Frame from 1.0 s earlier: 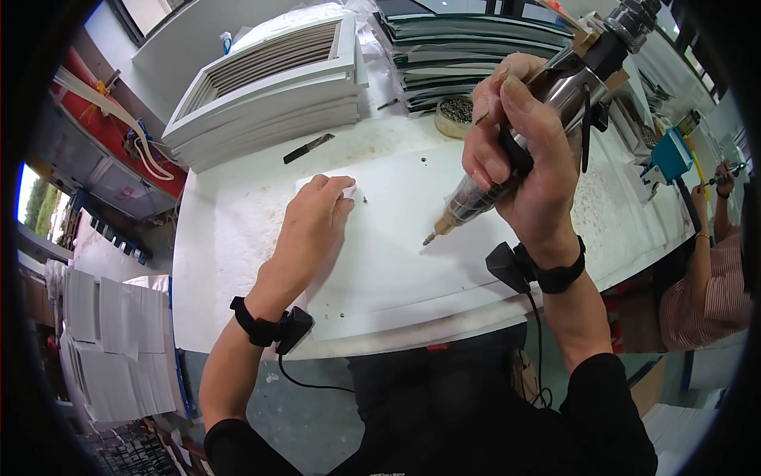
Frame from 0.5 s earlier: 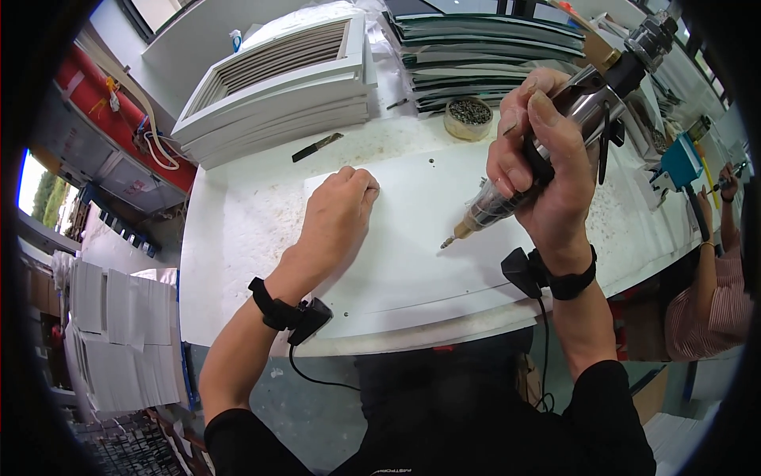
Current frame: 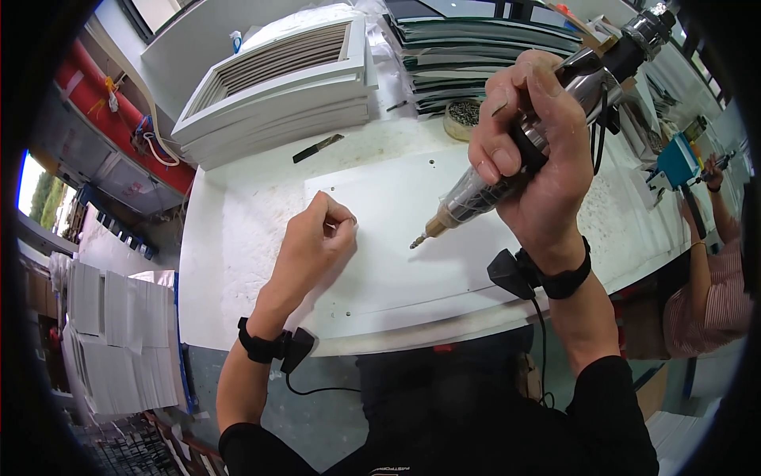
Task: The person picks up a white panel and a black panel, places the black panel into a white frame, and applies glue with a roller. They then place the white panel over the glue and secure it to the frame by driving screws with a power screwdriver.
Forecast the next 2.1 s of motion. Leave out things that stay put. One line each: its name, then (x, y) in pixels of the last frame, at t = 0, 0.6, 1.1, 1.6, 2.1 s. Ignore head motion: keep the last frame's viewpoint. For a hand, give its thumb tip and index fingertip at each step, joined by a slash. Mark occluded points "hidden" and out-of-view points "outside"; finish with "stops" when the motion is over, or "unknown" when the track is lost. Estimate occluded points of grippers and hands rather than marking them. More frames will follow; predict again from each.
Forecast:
power screwdriver: (537, 129) (374, 142) (355, 139) (277, 123) (279, 119)
small metal screw: hidden (334, 266) (329, 255) (322, 207) (325, 199)
left hand: (351, 225)/(343, 223) (330, 269)/(319, 259) (327, 260)/(315, 249) (315, 213)/(310, 200) (311, 209)/(312, 194)
right hand: (542, 64)/(515, 82) (373, 49)/(357, 108) (351, 49)/(342, 99) (235, 91)/(253, 118) (235, 103)/(254, 125)

